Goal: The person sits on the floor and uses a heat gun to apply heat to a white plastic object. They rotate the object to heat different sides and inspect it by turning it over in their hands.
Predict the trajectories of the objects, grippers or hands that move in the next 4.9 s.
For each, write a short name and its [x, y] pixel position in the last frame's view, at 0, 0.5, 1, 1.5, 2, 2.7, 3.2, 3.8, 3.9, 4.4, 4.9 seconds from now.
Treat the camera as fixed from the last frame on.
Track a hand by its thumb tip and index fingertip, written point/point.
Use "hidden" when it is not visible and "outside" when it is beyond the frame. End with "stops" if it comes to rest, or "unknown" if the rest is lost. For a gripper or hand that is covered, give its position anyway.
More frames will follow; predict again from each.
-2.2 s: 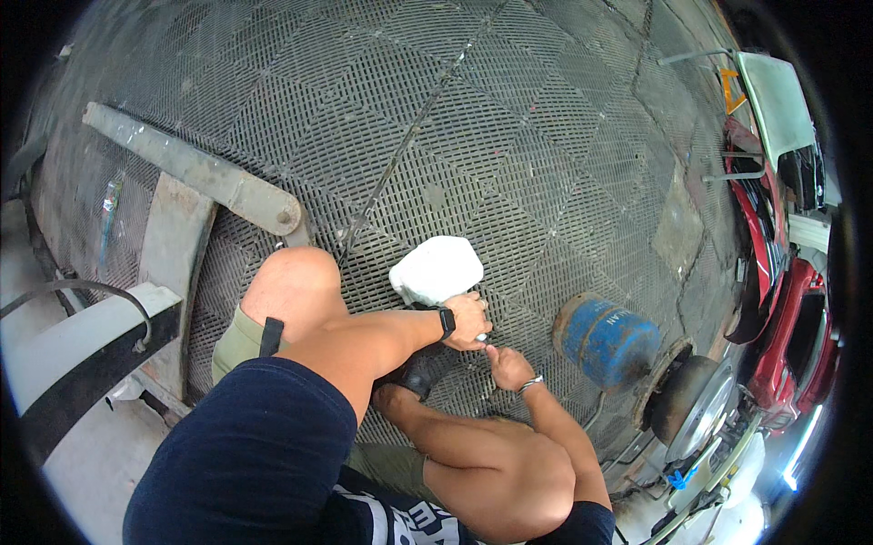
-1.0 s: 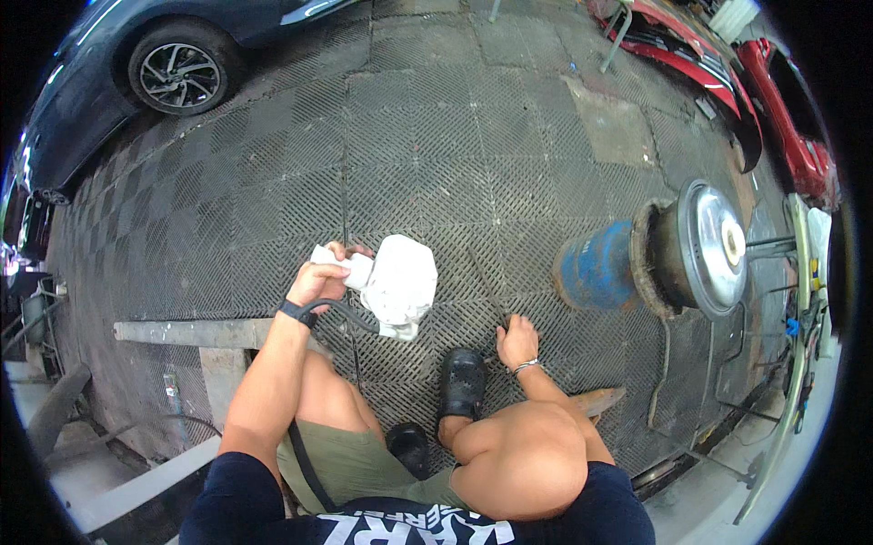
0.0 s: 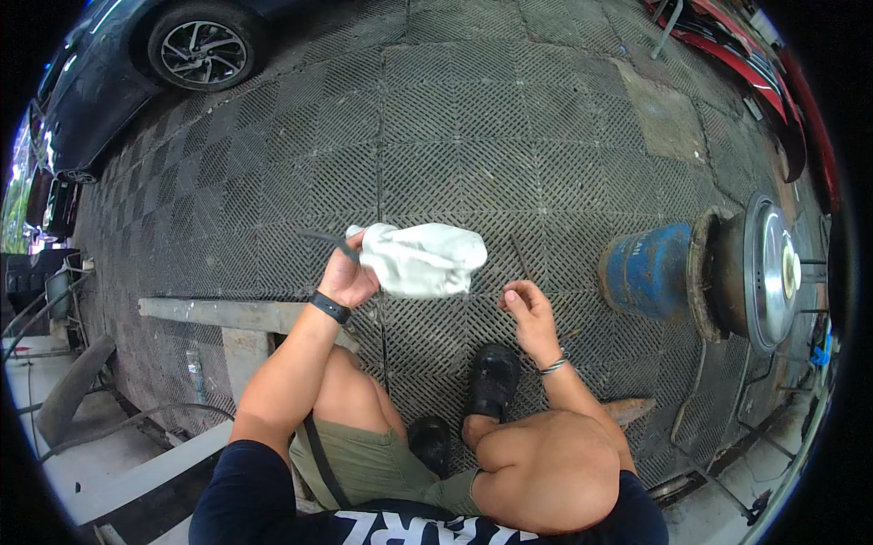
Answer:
white plastic reservoir tank with black hose: [420, 260] [403, 232] [403, 262] [424, 265] [418, 260] [429, 290] [469, 298] [495, 299] [503, 301] [488, 294] [490, 287]
left hand: [365, 232]/[386, 229] [364, 225]/[383, 223] [362, 226]/[398, 232] [382, 236]/[408, 237] [371, 233]/[393, 230] [373, 236]/[389, 231] [406, 240]/[415, 233] [455, 281]/[458, 267] [463, 292]/[468, 278] [385, 234]/[393, 286] [377, 225]/[377, 277]
right hand: [508, 294]/[505, 292] [504, 304]/[502, 302] [493, 325]/[501, 312] [450, 314]/[448, 304] [516, 290]/[526, 274] [465, 330]/[450, 336] [507, 339]/[489, 341] [516, 322]/[503, 311] [520, 320]/[509, 306] [531, 302]/[518, 300] [542, 292]/[528, 295]

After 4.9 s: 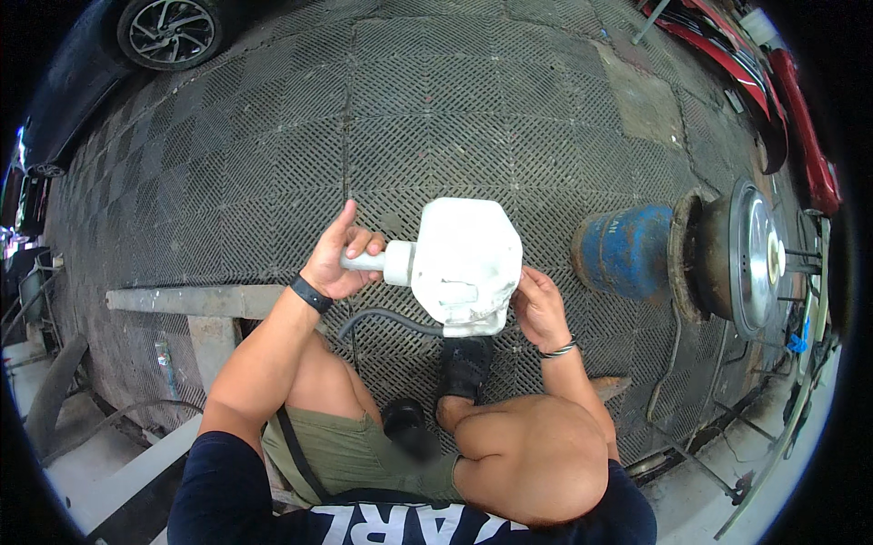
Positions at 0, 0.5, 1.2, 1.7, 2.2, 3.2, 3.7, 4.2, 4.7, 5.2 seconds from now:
white plastic reservoir tank with black hose: [462, 264] [447, 255] [426, 264] [448, 244] [447, 250] [418, 271] [405, 277] [400, 275] [419, 263] [427, 267]
left hand: [343, 200]/[344, 255] [330, 194]/[340, 242] [338, 201]/[351, 244] [346, 210]/[397, 234] [349, 200]/[384, 231] [397, 218]/[418, 237] [388, 217]/[403, 232] [388, 228]/[400, 238] [395, 219]/[414, 233] [395, 215]/[417, 230]
right hand: [517, 269]/[502, 272] [508, 261]/[497, 269] [485, 297]/[494, 271] [491, 286]/[497, 242] [480, 288]/[473, 250] [425, 346]/[444, 274] [421, 361]/[436, 283] [413, 362]/[438, 293] [429, 340]/[464, 285] [439, 341]/[473, 291]

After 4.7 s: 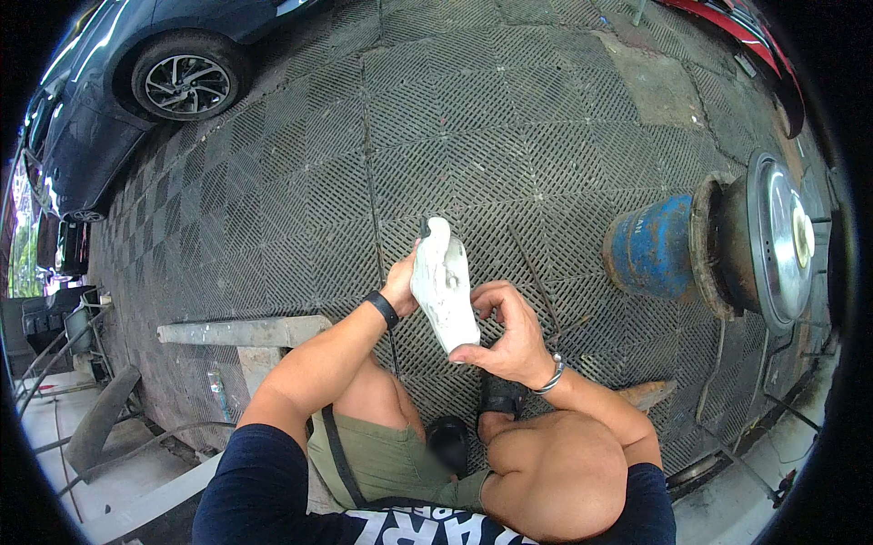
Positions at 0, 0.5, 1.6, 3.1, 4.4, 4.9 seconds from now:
white plastic reservoir tank with black hose: [443, 286] [452, 289] [450, 295] [458, 303] [443, 300] [461, 293]
left hand: [421, 245]/[441, 256] [421, 240]/[445, 252] [427, 256]/[451, 267] [419, 250]/[424, 265] [411, 243]/[428, 253] [423, 251]/[445, 256]
right hand: [448, 362]/[481, 306] [460, 362]/[492, 311] [450, 361]/[488, 319] [486, 333]/[505, 326] [478, 329]/[507, 332] [519, 330]/[548, 304]

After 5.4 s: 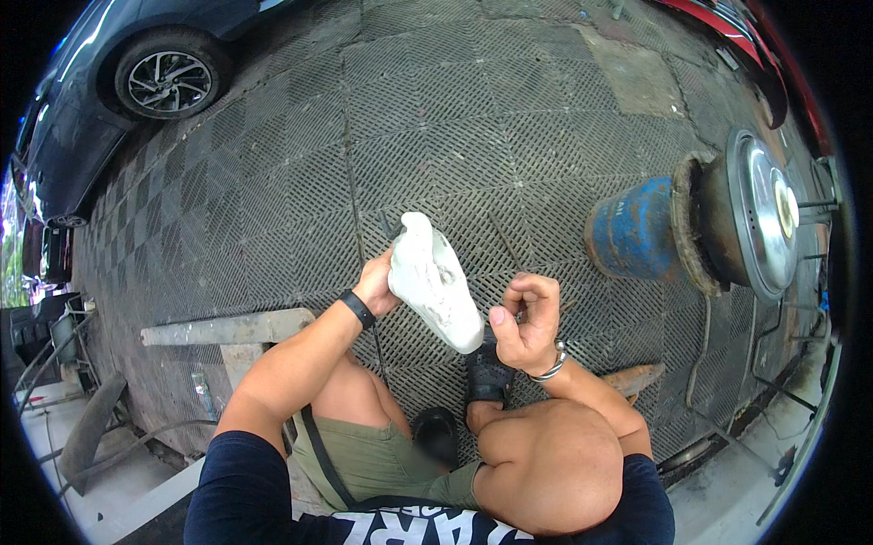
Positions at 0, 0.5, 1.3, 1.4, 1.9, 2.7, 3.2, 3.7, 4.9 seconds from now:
white plastic reservoir tank with black hose: [434, 283] [435, 282] [439, 277] [439, 277] [403, 300] [397, 311] [401, 305] [398, 304] [440, 293]
left hand: [402, 245]/[421, 249] [400, 245]/[420, 249] [398, 242]/[420, 248] [400, 243]/[421, 248] [363, 214]/[368, 233] [403, 269]/[413, 262] [409, 269]/[415, 270] [409, 272]/[413, 273] [409, 265]/[422, 266]
right hand: [490, 310]/[514, 281] [484, 308]/[507, 281] [474, 310]/[479, 280] [469, 315]/[473, 283] [454, 339]/[461, 293] [452, 353]/[443, 307] [445, 350]/[444, 293] [437, 351]/[440, 286] [490, 273]/[493, 256]

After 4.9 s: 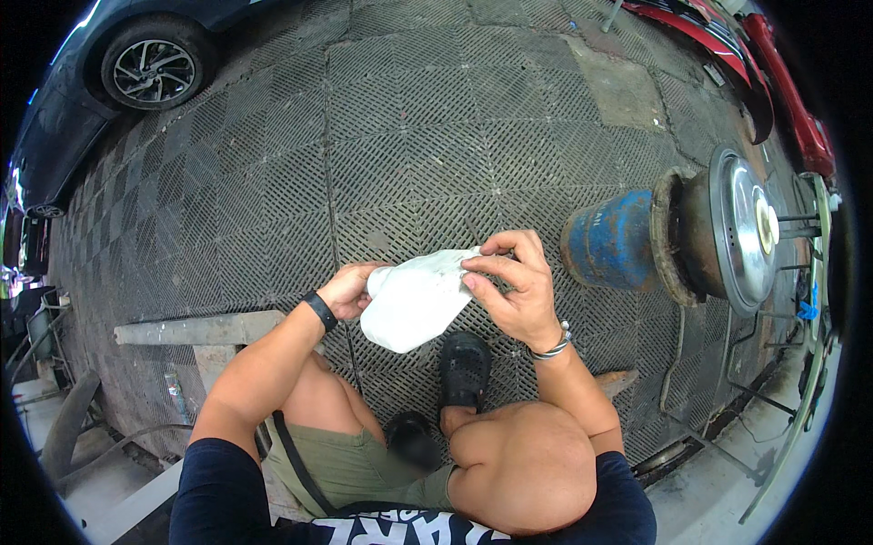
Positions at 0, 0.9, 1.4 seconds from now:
white plastic reservoir tank with black hose: [416, 298] [403, 320] [397, 322]
left hand: [385, 269]/[398, 270] [404, 281]/[418, 282] [400, 286]/[413, 288]
right hand: [469, 281]/[472, 265] [464, 299]/[450, 287] [455, 306]/[441, 277]

